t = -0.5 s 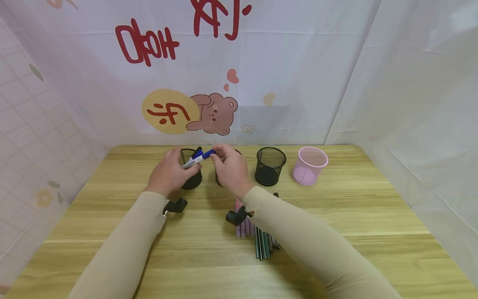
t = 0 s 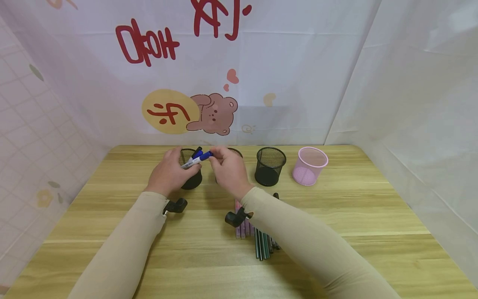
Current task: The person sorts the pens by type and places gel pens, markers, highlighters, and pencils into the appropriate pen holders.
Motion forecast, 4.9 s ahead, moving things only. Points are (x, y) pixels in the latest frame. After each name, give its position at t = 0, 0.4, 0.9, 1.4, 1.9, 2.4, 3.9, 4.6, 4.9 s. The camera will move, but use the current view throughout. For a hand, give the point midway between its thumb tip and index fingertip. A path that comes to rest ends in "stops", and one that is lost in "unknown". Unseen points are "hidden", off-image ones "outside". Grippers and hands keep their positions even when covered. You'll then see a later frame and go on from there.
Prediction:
right hand: (209, 154) (208, 156) (206, 157) (204, 158) (204, 159) (206, 160) (275, 190) (275, 202) (276, 202)

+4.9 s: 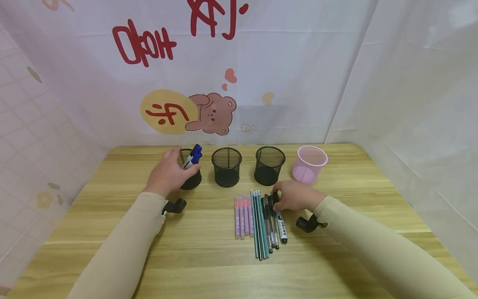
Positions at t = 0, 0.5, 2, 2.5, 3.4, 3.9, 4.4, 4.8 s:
black-capped white marker: (280, 218) (282, 218) (284, 211) (279, 204) (249, 178) (238, 160) (223, 149) (214, 150)
right hand: (275, 202) (276, 202) (276, 194) (270, 184) (257, 164) (248, 150) (237, 141) (227, 140)

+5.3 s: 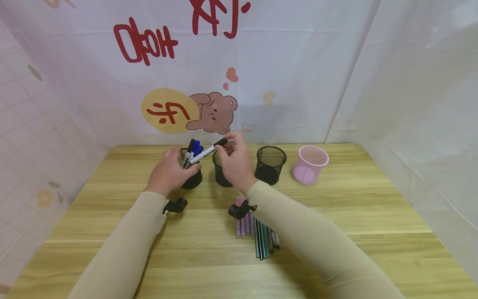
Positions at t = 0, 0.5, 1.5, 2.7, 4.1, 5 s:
black-capped white marker: (208, 151) (203, 154) (196, 162) stops
left hand: (190, 156) (191, 156) (190, 156) (190, 155) (191, 156) (207, 146)
right hand: (220, 142) (214, 143) (204, 151) (239, 172) (273, 203) (272, 204)

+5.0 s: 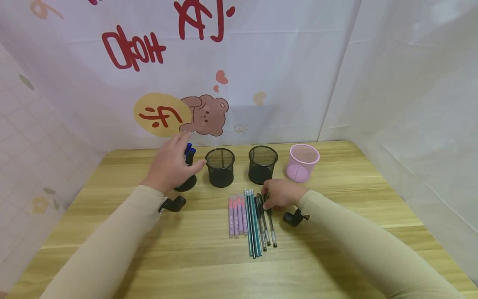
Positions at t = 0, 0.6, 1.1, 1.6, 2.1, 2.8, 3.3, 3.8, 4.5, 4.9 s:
black gel pen: (270, 220) (271, 220) (271, 220) (273, 220) (276, 219) (276, 214) (271, 208) (264, 195) (253, 168) (258, 147)
left hand: (198, 148) (228, 157) stops
right hand: (265, 204) (265, 203) (266, 203) (267, 203) (268, 202) (268, 196) (266, 189) (264, 177) (266, 153) (267, 141)

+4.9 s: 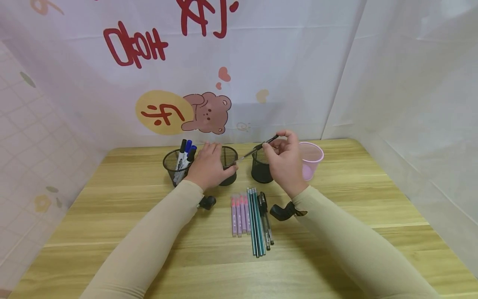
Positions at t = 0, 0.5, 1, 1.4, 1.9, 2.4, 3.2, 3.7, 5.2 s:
black gel pen: (261, 145) (251, 147) (244, 152) (241, 155) (235, 158) (230, 162) stops
right hand: (271, 139) (264, 139) (257, 142) (251, 146) (243, 151) (239, 156) (243, 164) (258, 179) (263, 203)

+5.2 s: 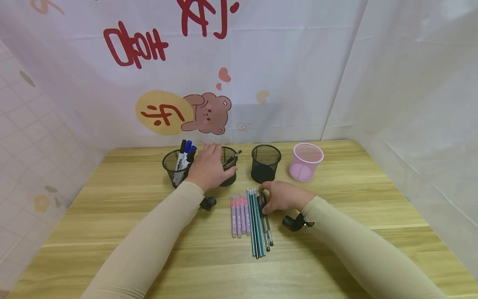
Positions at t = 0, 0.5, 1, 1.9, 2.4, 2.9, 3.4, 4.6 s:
black gel pen: (267, 219) (270, 218) (271, 219) (273, 215) (271, 205) (267, 201) (262, 190) (259, 155)
right hand: (263, 204) (264, 204) (266, 202) (266, 200) (262, 189) (259, 183) (261, 170) (271, 144)

